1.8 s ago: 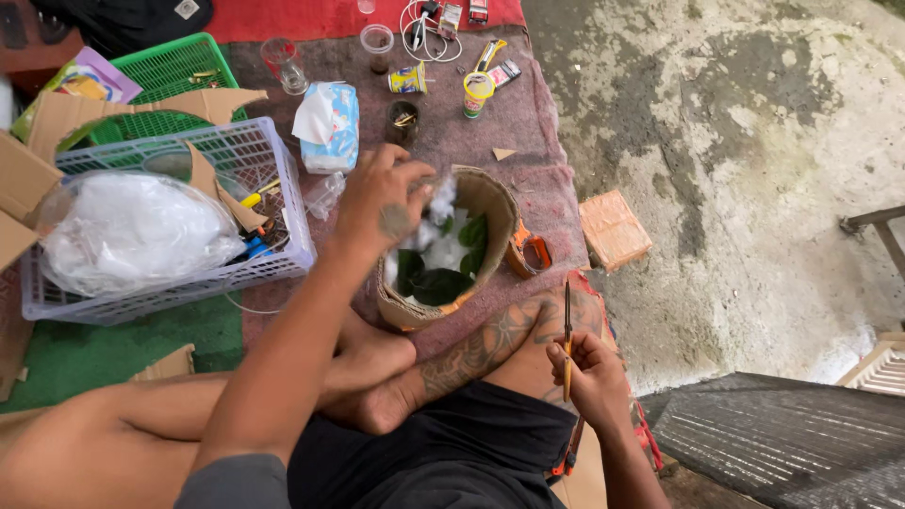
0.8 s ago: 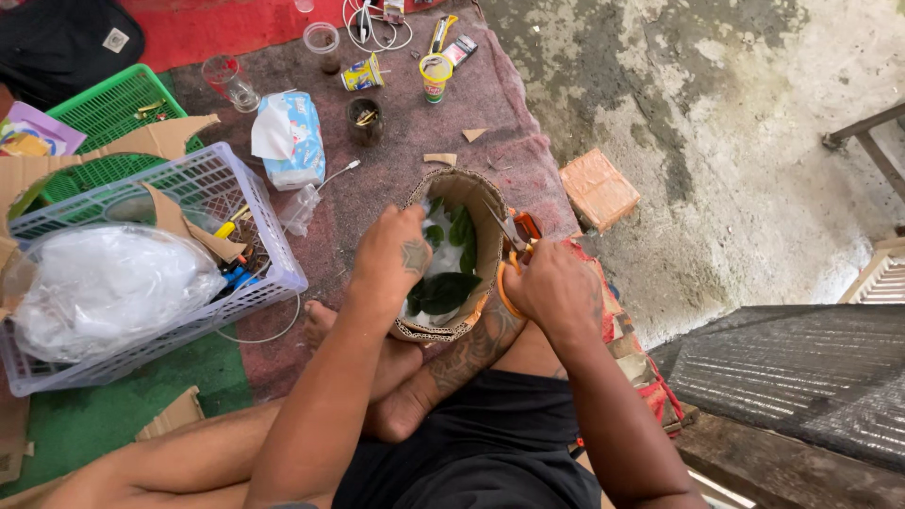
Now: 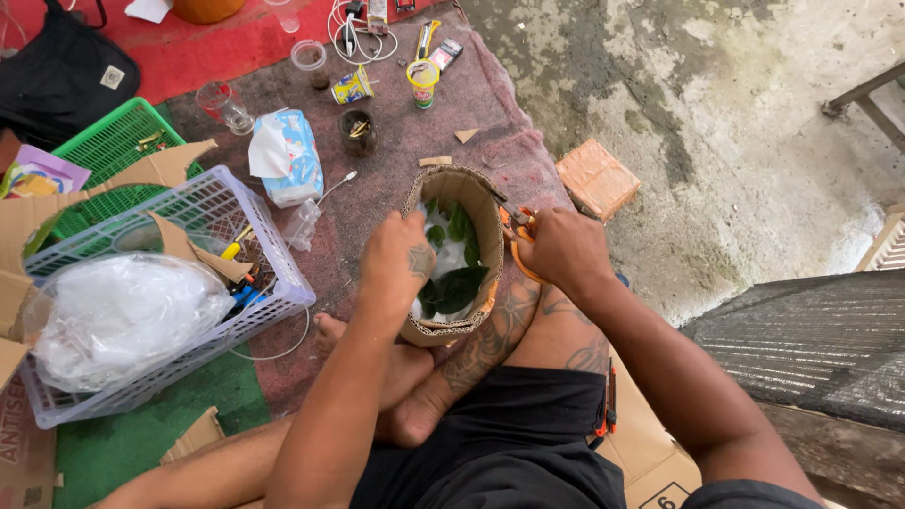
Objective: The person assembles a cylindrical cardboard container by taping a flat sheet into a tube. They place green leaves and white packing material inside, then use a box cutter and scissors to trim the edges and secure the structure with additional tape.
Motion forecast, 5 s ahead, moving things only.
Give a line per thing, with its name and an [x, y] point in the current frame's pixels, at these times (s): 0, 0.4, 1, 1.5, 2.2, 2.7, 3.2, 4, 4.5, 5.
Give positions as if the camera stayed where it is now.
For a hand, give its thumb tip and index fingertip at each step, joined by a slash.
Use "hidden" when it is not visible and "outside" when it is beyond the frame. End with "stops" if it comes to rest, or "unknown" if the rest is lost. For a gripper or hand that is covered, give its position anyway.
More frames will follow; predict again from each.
orange-handled scissors: [518, 232] [512, 217] [520, 199] [508, 201] [521, 197] [522, 188] [507, 175] [547, 216] [539, 203] [524, 206]
left hand: [419, 240]/[418, 230] [413, 242]/[415, 233] [409, 246]/[413, 235] [400, 254]/[409, 239] [398, 241]/[421, 216] [400, 241]/[419, 222] [406, 237]/[422, 228] [430, 233]/[443, 213] [422, 211]/[405, 220] [423, 212]/[407, 222]
right hand: [514, 235]/[541, 237] [507, 222]/[532, 217] [521, 208]/[536, 195] [519, 204]/[532, 202] [514, 210]/[529, 194] [516, 199]/[538, 184] [502, 185]/[512, 165] [542, 224]/[568, 215] [527, 215]/[556, 202] [520, 219]/[544, 207]

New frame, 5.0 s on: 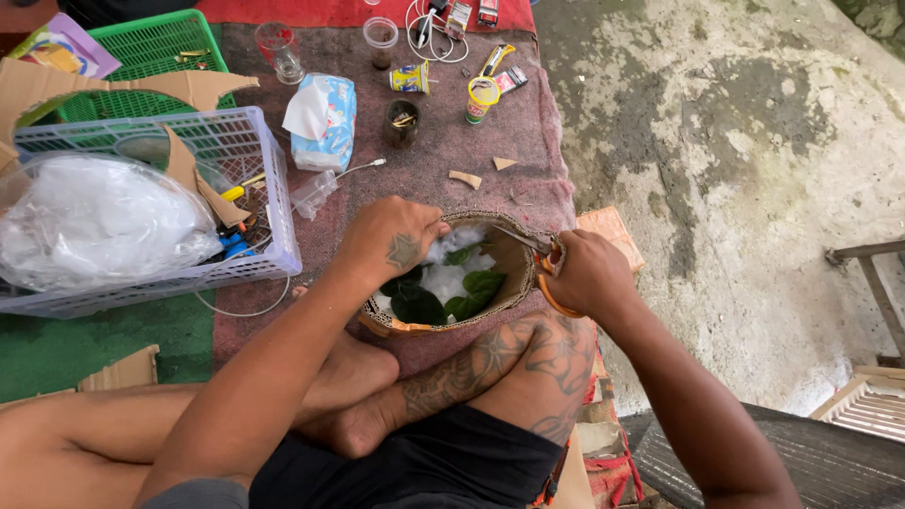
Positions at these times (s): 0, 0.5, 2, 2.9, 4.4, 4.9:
cardboard tube with leaves and white stuffing: [448, 274] [448, 275] [468, 249] [470, 253] stops
orange-handled scissors: [544, 254] [549, 246] [573, 267] [566, 254] [549, 225] [549, 226]
left hand: [449, 228]/[429, 232] [449, 229]/[428, 233] [413, 217]/[413, 164] [405, 227]/[414, 178] [409, 228]/[421, 179] [412, 226]/[426, 177]
right hand: [537, 266]/[563, 262] [540, 253]/[572, 257] [561, 279]/[592, 286] [573, 255]/[586, 257] [556, 236]/[563, 216] [552, 247]/[562, 217]

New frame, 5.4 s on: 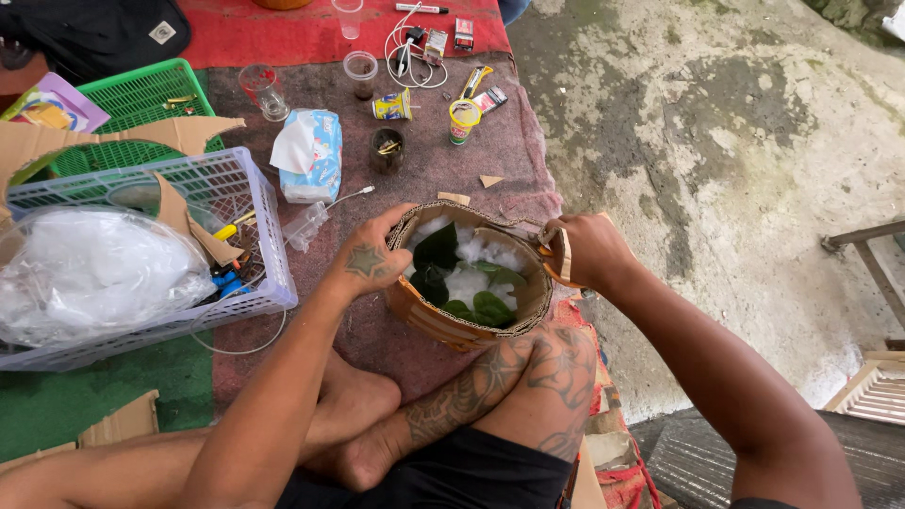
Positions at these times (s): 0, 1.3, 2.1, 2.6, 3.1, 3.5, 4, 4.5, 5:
cardboard tube with leaves and white stuffing: [467, 274] [463, 277] [448, 285] [457, 285] [461, 283] stops
orange-handled scissors: [539, 242] [527, 239] [537, 284] [518, 255] [522, 253] [514, 239] [512, 238] [503, 227] [511, 226]
left hand: [404, 251]/[412, 200] [397, 250]/[418, 205] [397, 270]/[377, 217] [407, 270]/[389, 215] [411, 270]/[393, 215] [414, 277]/[397, 218] [408, 279]/[393, 221] [410, 278]/[396, 220] [415, 279]/[409, 217]
right hand: [547, 250]/[554, 241] [543, 233]/[553, 248] [528, 293]/[551, 289] [537, 266]/[533, 256] [538, 255]/[541, 252] [515, 245]/[531, 238] [520, 243]/[528, 244] [508, 230]/[518, 226] [510, 227]/[523, 221]

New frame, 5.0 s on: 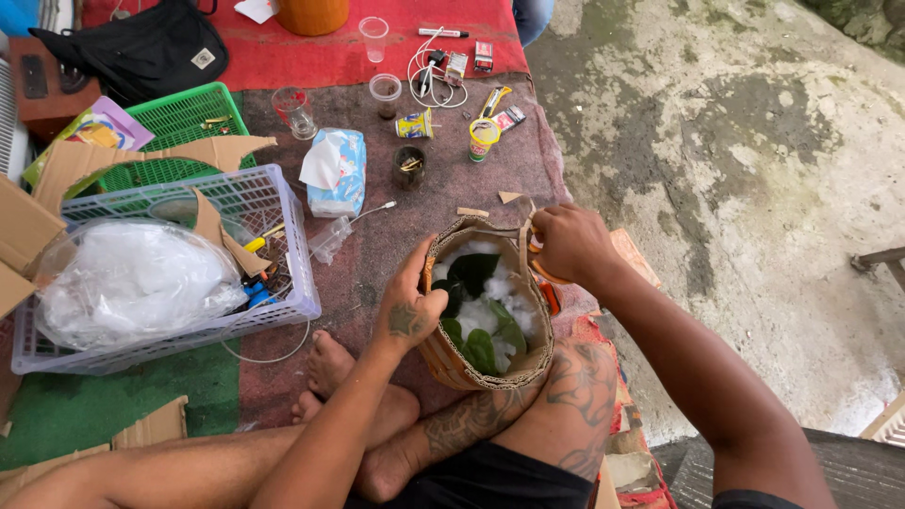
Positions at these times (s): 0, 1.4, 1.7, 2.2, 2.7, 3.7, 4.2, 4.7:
cardboard tube with leaves and white stuffing: [485, 303] [461, 310] [460, 310] [468, 318] [472, 325] [481, 336] [482, 337] [466, 324]
orange-handled scissors: [530, 242] [554, 245] [526, 240] [511, 219] [525, 216] [547, 208] [547, 212] [561, 207]
left hand: [437, 292]/[432, 232] [433, 281]/[440, 230] [421, 288]/[437, 236] [435, 294]/[456, 243] [442, 297]/[465, 244] [459, 299]/[492, 256] [460, 298]/[498, 260] [435, 286]/[466, 250]
right hand: [530, 243]/[543, 237] [524, 265]/[557, 263] [526, 255]/[557, 257] [526, 253]/[548, 240] [534, 253]/[553, 238] [543, 258]/[566, 245] [542, 263]/[556, 244] [543, 228]/[569, 230]

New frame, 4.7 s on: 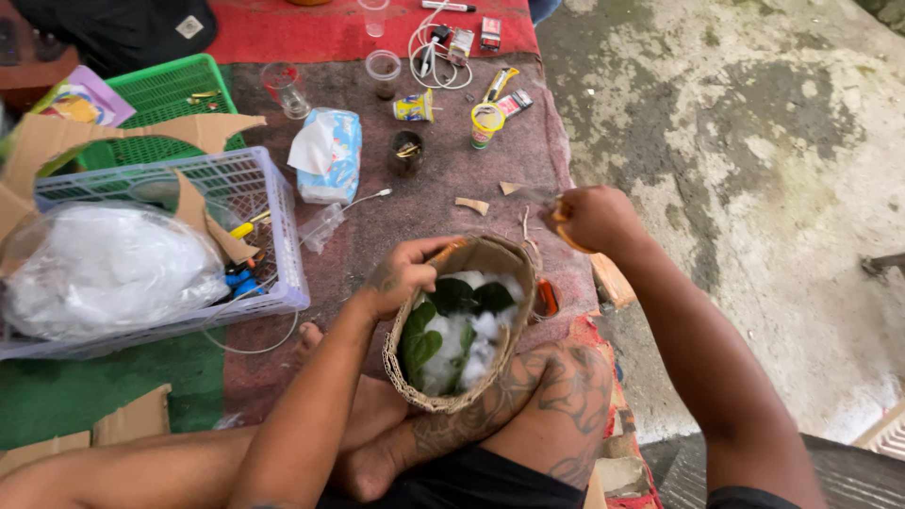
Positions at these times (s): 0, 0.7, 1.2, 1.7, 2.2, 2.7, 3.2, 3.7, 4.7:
cardboard tube with leaves and white stuffing: [460, 321] [366, 245] [363, 251] [364, 256] [420, 355] [449, 314] [418, 299] [382, 280] [431, 274]
orange-handled scissors: [561, 222] [620, 477] outside outside outside outside hidden hidden hidden
left hand: [429, 281]/[463, 243] [293, 196]/[288, 163] [296, 178]/[287, 156] [315, 184]/[317, 140] [376, 287]/[363, 258] [402, 340]/[379, 296] [417, 345]/[362, 291] [408, 287]/[295, 238] [338, 222]/[357, 216]
right hand: [545, 222]/[573, 225] [603, 400]/[610, 401] [568, 446]/[574, 443] [617, 384]/[631, 367] [487, 306]/[486, 291] [512, 267]/[517, 256] [486, 292]/[482, 269] [418, 344]/[420, 293] [480, 354]/[526, 269]

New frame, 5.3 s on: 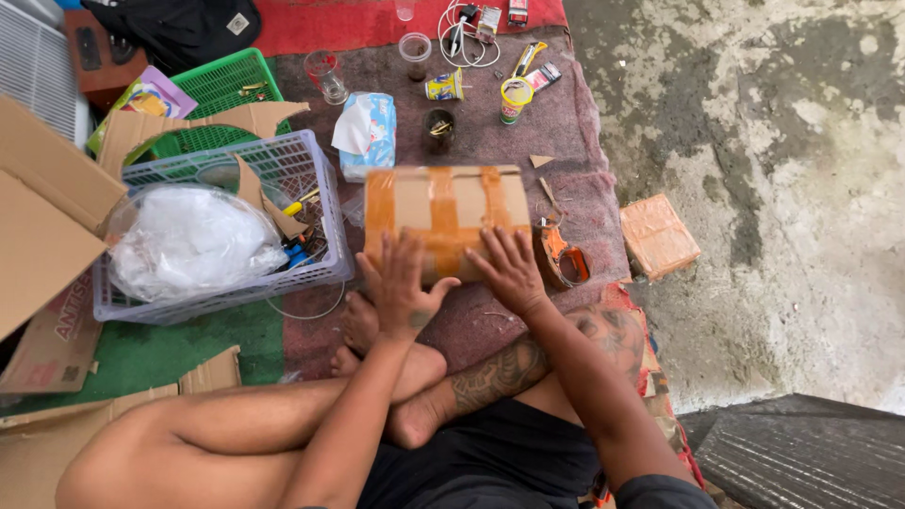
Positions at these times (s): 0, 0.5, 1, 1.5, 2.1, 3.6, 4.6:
orange tape dispenser: [560, 257] [557, 250] [561, 248] [636, 265] [591, 294] [516, 293] [493, 260]
left hand: [454, 281]/[418, 237] [447, 309]/[440, 244] [475, 216]/[477, 165] [459, 212]/[463, 185] [303, 300]/[304, 270] [467, 241]/[470, 246] [477, 196]/[470, 201]
right hand: [481, 270]/[464, 244] [563, 242]/[581, 239] [552, 266]/[568, 246] [622, 271]/[659, 261] [603, 303]/[597, 298] [513, 317]/[552, 292] [480, 294]/[522, 263]

